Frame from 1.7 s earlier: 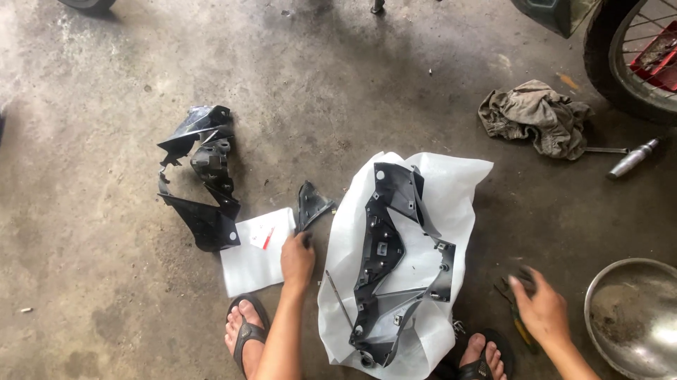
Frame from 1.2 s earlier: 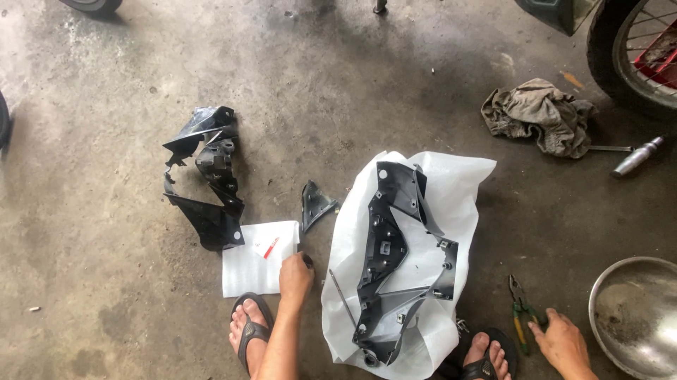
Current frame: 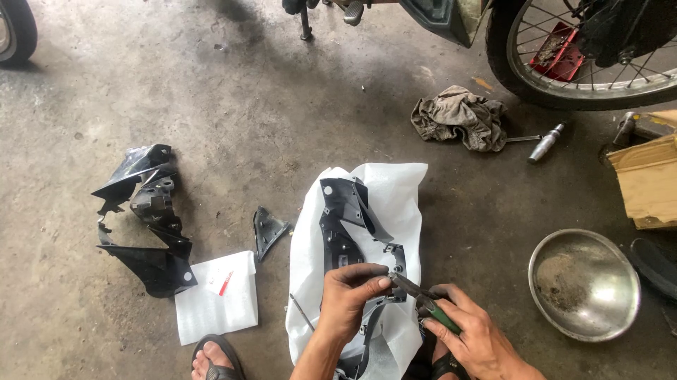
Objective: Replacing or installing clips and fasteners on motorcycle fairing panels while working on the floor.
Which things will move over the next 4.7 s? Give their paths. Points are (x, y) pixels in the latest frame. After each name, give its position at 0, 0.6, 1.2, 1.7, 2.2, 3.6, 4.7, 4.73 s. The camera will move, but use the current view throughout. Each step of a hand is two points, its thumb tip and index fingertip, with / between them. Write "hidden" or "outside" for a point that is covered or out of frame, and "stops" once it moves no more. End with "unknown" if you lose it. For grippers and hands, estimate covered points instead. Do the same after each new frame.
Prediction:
black fairing panel: (341, 245) (341, 245) (341, 245) (341, 245) (341, 245) (360, 274) (285, 271) (301, 272)
green-handled pliers: (425, 302) (422, 319) (422, 322) (422, 321) (466, 282) (457, 297) stops
small metal clip: (391, 275) (387, 295) (389, 301) (389, 301) (343, 253) (419, 277) (395, 260) (389, 266)
left hand: (385, 280)/(386, 270) (385, 300)/(386, 284) (388, 306)/(391, 292) (389, 309)/(392, 294) (344, 258)/(340, 248) (339, 196)/(337, 184) (234, 259)/(208, 239) (237, 260)/(220, 243)
right hand: (427, 321)/(424, 306) (427, 342)/(423, 336) (426, 343)/(429, 339) (427, 339)/(429, 333) (464, 292)/(474, 281) (418, 282)/(418, 277) (399, 268)/(394, 260) (396, 273)/(390, 265)

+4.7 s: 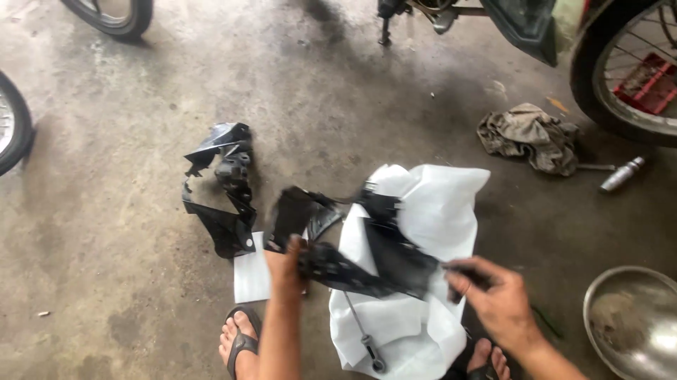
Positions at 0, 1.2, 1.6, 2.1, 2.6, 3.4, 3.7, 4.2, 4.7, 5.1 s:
black fairing panel: (354, 259) (484, 287) (479, 279) (481, 277) (471, 274) (470, 280) (474, 283) (412, 280) (403, 265) (445, 239)
small metal clip: (444, 268) (417, 305) (414, 307) (411, 314) (407, 310) (409, 311) (389, 278) (358, 227) stops
left hand: (296, 237)/(281, 219) (385, 283)/(417, 272) (390, 290)/(414, 277) (400, 290)/(410, 279) (384, 291)/(417, 278) (396, 286)/(402, 265) (391, 287)/(405, 279) (332, 218)/(357, 221) (329, 231)/(325, 231) (328, 293)/(327, 284)
right hand: (451, 276)/(445, 268) (426, 303)/(420, 299) (424, 309)/(419, 302) (418, 317)/(414, 311) (414, 323)/(413, 300) (416, 310)/(414, 309) (413, 309)/(412, 309) (498, 295)/(533, 277) (444, 325)/(460, 307) (507, 302)/(536, 289)

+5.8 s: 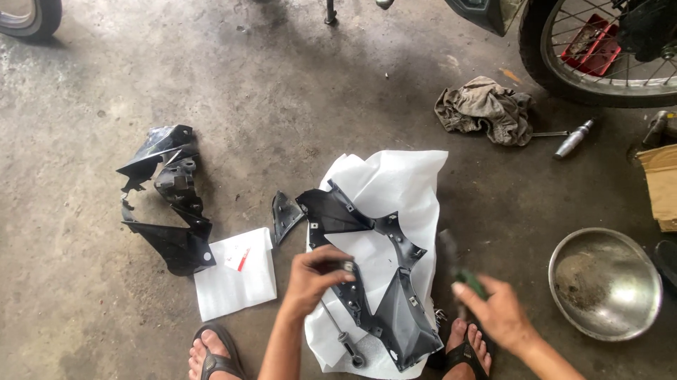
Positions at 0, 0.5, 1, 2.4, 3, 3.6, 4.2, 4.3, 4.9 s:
black fairing panel: (376, 269) (376, 269) (376, 269) (376, 269) (376, 269) (376, 269) (361, 262) (361, 252) (374, 239)
green-handled pliers: (463, 272) (416, 310) (415, 310) (415, 311) (478, 264) (494, 283) stops
small metal clip: (348, 266) (369, 278) (375, 287) (377, 287) (359, 261) (388, 281) (392, 309) (390, 309) (386, 310)
left hand: (351, 275)/(350, 259) (375, 287)/(369, 270) (383, 298)/(371, 281) (383, 298)/(380, 281) (362, 262)/(355, 264) (391, 288)/(382, 290) (355, 286)/(348, 271) (356, 280)/(347, 259) (358, 268)/(351, 246)
right hand: (458, 287)/(462, 297) (417, 331)/(422, 331) (419, 334)/(420, 323) (419, 331)/(422, 330) (466, 278)/(480, 269) (398, 281)/(393, 280) (393, 308)/(395, 309) stops

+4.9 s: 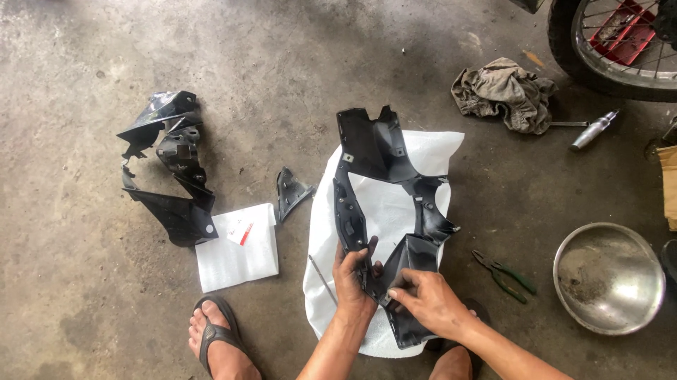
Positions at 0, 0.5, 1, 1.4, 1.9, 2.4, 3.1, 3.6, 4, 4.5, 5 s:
black fairing panel: (386, 224) (386, 221) (365, 230) stops
green-handled pliers: (500, 274) (500, 274) (500, 274) (500, 274) (500, 274) (501, 268) (455, 296) (443, 295) (441, 296) (437, 298) (435, 298)
small metal clip: (388, 296) (392, 279) (414, 270) (415, 281) (405, 275) (399, 269) (394, 272) stops
left hand: (363, 252)/(356, 229) (360, 250)/(353, 226) (348, 240)/(328, 222) (415, 296)/(416, 278) (410, 281)/(399, 278) (403, 274)/(400, 267) (392, 276)/(390, 265) (394, 280)/(389, 267) stops
right hand: (391, 292)/(395, 296) (393, 283)/(394, 283) (418, 269)/(411, 276) (420, 277)/(410, 283) (472, 262)/(477, 261) (495, 279)/(514, 263) (437, 312)/(443, 301) (431, 316)/(438, 302) (431, 317)/(437, 303) (430, 317)/(438, 310) (429, 316)/(434, 309)

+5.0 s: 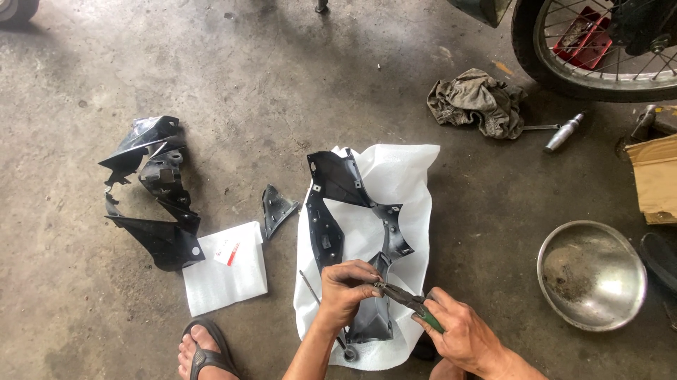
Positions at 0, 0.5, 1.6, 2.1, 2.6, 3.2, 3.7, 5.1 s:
black fairing panel: (349, 241) (349, 241) (349, 241) (349, 241) (349, 241) (346, 243) (360, 239) (387, 227)
green-handled pliers: (414, 303) (414, 298) (423, 293) (448, 280) (488, 279) stops
small metal clip: (379, 284) (379, 286) (388, 286) (378, 267) (413, 295) (403, 291) (382, 297) (381, 302)
left hand: (379, 291)/(375, 279) (379, 292)/(374, 280) (385, 294)/(383, 284) (373, 272)/(371, 265) (407, 301)/(406, 293) (328, 260)/(304, 245) (343, 274)/(319, 241) (367, 274)/(339, 233)
right hand: (416, 322)/(421, 314) (420, 316)/(430, 300) (432, 304)/(439, 289) (441, 291)/(453, 282) (417, 291)/(407, 295) (404, 293)/(402, 295) (384, 297)/(383, 292) (386, 297)/(388, 299)

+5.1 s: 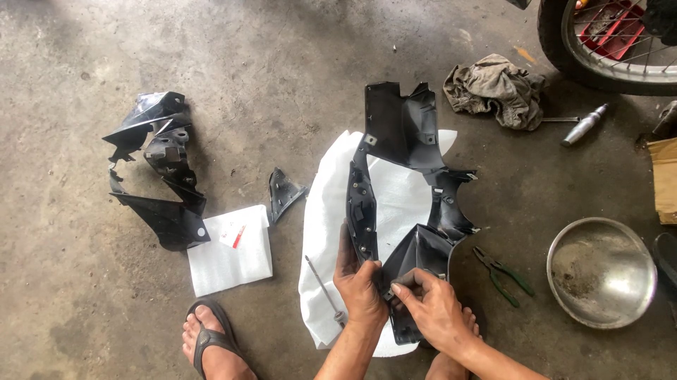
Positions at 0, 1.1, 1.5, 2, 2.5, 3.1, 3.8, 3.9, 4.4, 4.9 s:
black fairing panel: (400, 216) (382, 214) (381, 214) (387, 216) (480, 192) (500, 184) (403, 242) (397, 246) (401, 257) (401, 257)
large white foam sheet: (383, 234) (383, 234) (383, 234) (383, 234) (374, 246) (414, 247) stops
small metal clip: (389, 292) (415, 287) stops
small metal clip: hidden hidden hidden hidden hidden (308, 203) (306, 205) (305, 205) (303, 207) (442, 208)
left hand: (376, 263)/(349, 221) (373, 264)/(338, 231) (376, 265)/(339, 233) (378, 265)/(338, 234) (341, 231)/(322, 215) (391, 264)/(392, 230) (316, 221)/(323, 210) (313, 221)/(320, 205) (304, 214)/(297, 202) (434, 217)/(436, 201)
right hand: (394, 287)/(396, 289) (387, 310)/(393, 271) (393, 304)/(401, 282) (396, 302)/(402, 280) (479, 292)/(487, 277) (512, 281)/(527, 274) (425, 334)/(424, 308) (425, 338)/(424, 316) (422, 308)/(423, 279) (448, 221)/(443, 214)

